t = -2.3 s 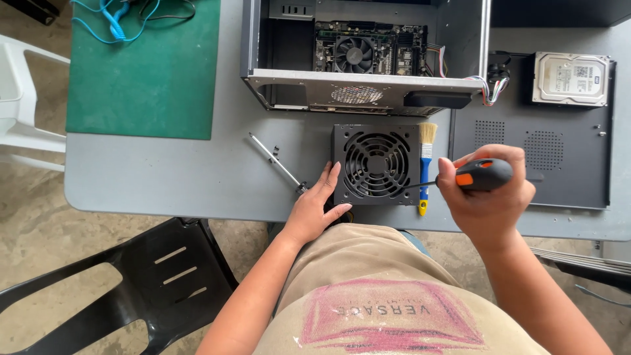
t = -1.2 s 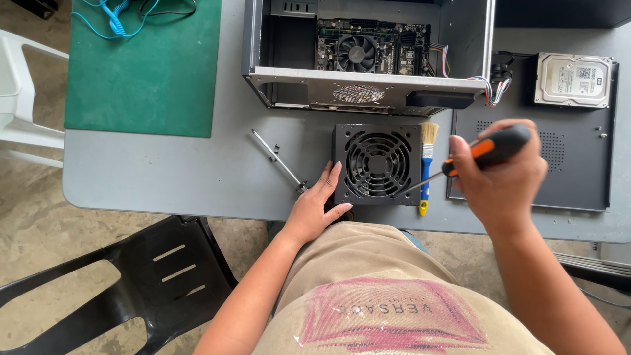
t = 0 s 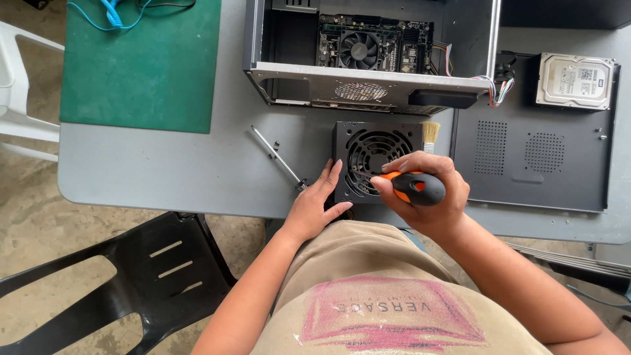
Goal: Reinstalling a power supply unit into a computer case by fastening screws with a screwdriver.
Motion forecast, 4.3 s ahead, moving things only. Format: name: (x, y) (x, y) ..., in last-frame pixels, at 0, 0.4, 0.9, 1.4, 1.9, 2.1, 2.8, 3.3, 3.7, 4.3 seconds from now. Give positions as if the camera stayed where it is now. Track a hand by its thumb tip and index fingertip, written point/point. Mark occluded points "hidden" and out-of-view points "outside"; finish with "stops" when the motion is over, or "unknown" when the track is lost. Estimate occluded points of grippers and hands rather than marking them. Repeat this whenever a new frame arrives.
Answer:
orange and black screwdriver: (400, 183) (398, 183) (399, 170) (398, 165) (508, 141) (502, 133) (520, 118) (461, 141) (432, 149) (444, 177)
right hand: (377, 186)/(405, 171) (376, 184)/(407, 170) (381, 172)/(413, 160) (378, 165)/(409, 154) (491, 124)/(550, 111) (488, 136)/(543, 108) (522, 121)/(559, 93) (452, 157)/(471, 125) (416, 165)/(424, 138) (441, 192)/(463, 154)

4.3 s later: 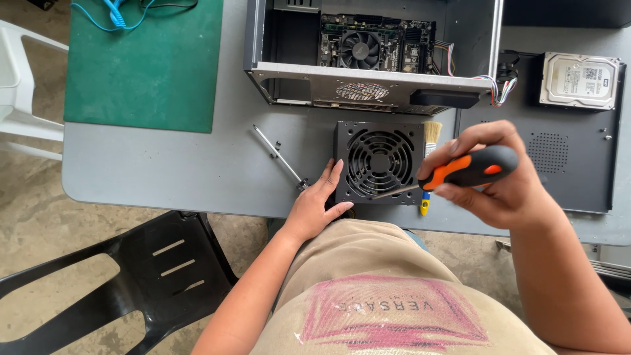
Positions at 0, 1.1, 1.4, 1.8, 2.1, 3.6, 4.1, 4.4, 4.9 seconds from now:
orange and black screwdriver: (444, 176) (446, 172) (443, 172) (442, 172) (588, 152) (516, 161) stops
clear-handled screwdriver: (298, 177) (298, 177) (298, 177) (298, 177) (298, 177) (396, 199) (490, 218) (503, 215) (527, 206)
small black screw: hidden hidden hidden hidden hidden (279, 161) (342, 184) (353, 196) (365, 192)
left hand: (350, 203)/(341, 161) (350, 202)/(341, 161) (350, 202)/(340, 161) (349, 203)/(340, 161) (335, 202)/(329, 169) (273, 162)/(278, 160) (336, 191)/(338, 184) (347, 197)/(351, 192) (355, 197)/(359, 191)
right hand: (442, 191)/(464, 153) (451, 182)/(473, 155) (445, 182)/(464, 155) (445, 182)/(463, 154) (590, 155)/(587, 139) (422, 257)/(440, 227) (574, 248)/(555, 222) (590, 236)/(567, 210) (616, 224)/(591, 197)

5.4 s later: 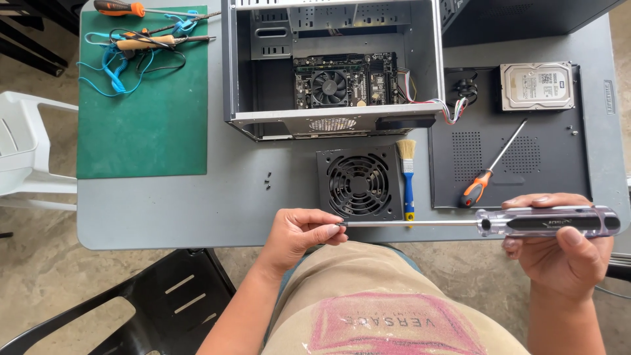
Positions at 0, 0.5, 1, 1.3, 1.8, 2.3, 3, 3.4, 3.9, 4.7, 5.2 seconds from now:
orange and black screwdriver: (490, 169) (490, 169) (489, 170) (501, 170) (520, 195) (451, 213) (419, 206) (416, 204) (411, 200) (542, 196) (499, 165)
clear-handled screwdriver: (480, 223) (457, 209) (325, 169) (230, 170) (220, 187) (219, 185) (220, 189) (227, 186) (283, 190) (296, 218) (320, 221)
small black screw: (342, 224) (335, 205) (332, 221) (330, 230) (322, 226) (318, 224) (318, 225) (320, 224) hidden hidden hidden
left hand: (337, 230)/(341, 223) (352, 225)/(351, 195) (320, 189)/(331, 194) (269, 190)/(282, 191) (266, 200)/(277, 199) (262, 199)/(274, 196) (263, 201)/(273, 199) (270, 198)/(280, 196) (313, 200)/(314, 196) (320, 219)/(325, 217) (327, 219)/(337, 220)
right hand: (563, 233)/(540, 207) (525, 219)/(512, 192) (463, 181)/(498, 174) (496, 191)/(508, 187) (571, 190)/(580, 182) (472, 218)/(484, 200) (417, 215)/(434, 191) (411, 212)/(423, 187) (404, 210)/(414, 182) (586, 194)/(568, 189) (482, 196)/(498, 187)

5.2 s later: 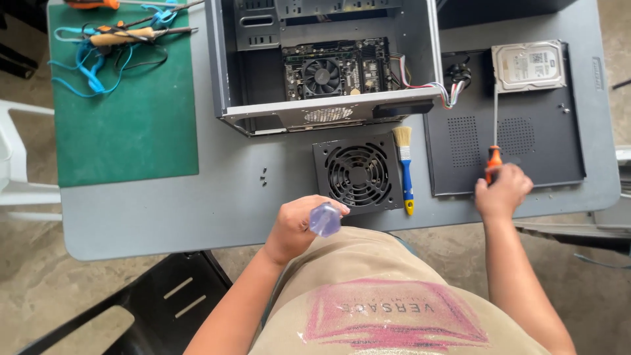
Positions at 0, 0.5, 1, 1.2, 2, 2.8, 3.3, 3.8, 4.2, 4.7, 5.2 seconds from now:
orange and black screwdriver: (495, 148) (457, 139) stops
clear-handled screwdriver: (327, 217) (350, 234) (348, 238) (338, 241) (351, 235) (355, 232) (353, 233) (352, 231) (360, 226) (354, 231) (353, 230)
left hand: (333, 214)/(343, 215) (340, 222)/(350, 213) (298, 186)/(309, 185) (295, 191)/(306, 190) (288, 200)/(298, 199) (289, 202)/(297, 201) (291, 206)/(300, 206) (290, 206)/(298, 205) (287, 208)/(295, 207) (285, 213)/(293, 210) (282, 213)/(290, 210)
right hand: (480, 180)/(495, 170) (341, 271)/(353, 243) (352, 269)/(362, 259) (349, 289)/(350, 262) (352, 257)/(384, 246) (382, 275)/(368, 240) (363, 246)/(384, 253) (351, 252)/(379, 229) (377, 256)/(386, 236) (365, 250)/(387, 246) (358, 260)/(371, 229)

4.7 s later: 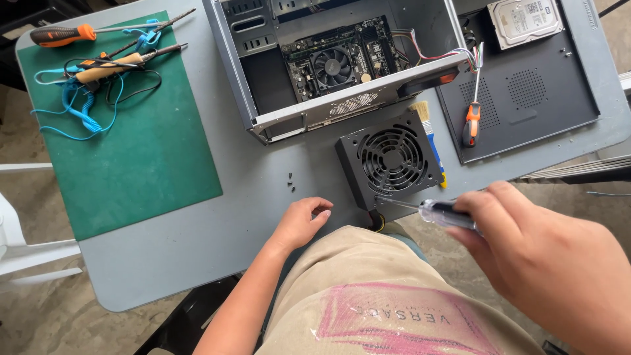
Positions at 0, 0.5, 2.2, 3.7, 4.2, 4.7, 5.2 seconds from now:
orange and black screwdriver: (475, 102) (475, 102) (475, 102) (475, 102) (498, 96) (577, 143) (508, 152)
clear-handled screwdriver: (436, 211) (436, 211) (440, 203) (250, 205) (232, 210) (253, 205) (252, 210)
left hand: (326, 212)/(331, 208) (324, 212)/(329, 208) outside (279, 234)/(294, 253) (265, 242)/(271, 248) (295, 227)/(285, 219) (377, 209)/(357, 187)
right hand: (455, 228)/(477, 219) (450, 239)/(458, 205) (476, 231)/(468, 210) (445, 139)/(456, 143) (492, 124)/(499, 105) outside/(622, 127) (533, 113)/(524, 130)

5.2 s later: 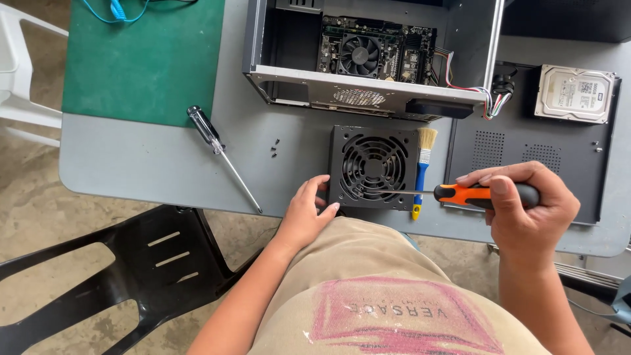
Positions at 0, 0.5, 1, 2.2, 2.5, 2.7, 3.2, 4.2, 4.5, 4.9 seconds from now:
orange and black screwdriver: (454, 194) (450, 197) (455, 189) (452, 181) stops
clear-handled screwdriver: (222, 154) (222, 154) (222, 154) (221, 154) (225, 147) (226, 156) (317, 168) (370, 185) (400, 183) (399, 182)
left hand: (336, 206)/(328, 179) (335, 205)/(329, 181) (335, 205)/(328, 180) (224, 145)/(204, 137) (219, 141)/(219, 132) (214, 144)/(239, 153) (317, 173)/(332, 175) (380, 206)/(386, 153) (375, 194)/(379, 145) (381, 197)/(391, 159)
right hand: (500, 171)/(490, 187) (500, 172)/(490, 191) (507, 163)/(494, 181) (501, 140)/(488, 169) (501, 141)/(490, 172) (500, 142)/(490, 173) (499, 143)/(486, 170) (495, 145)/(483, 171) stops

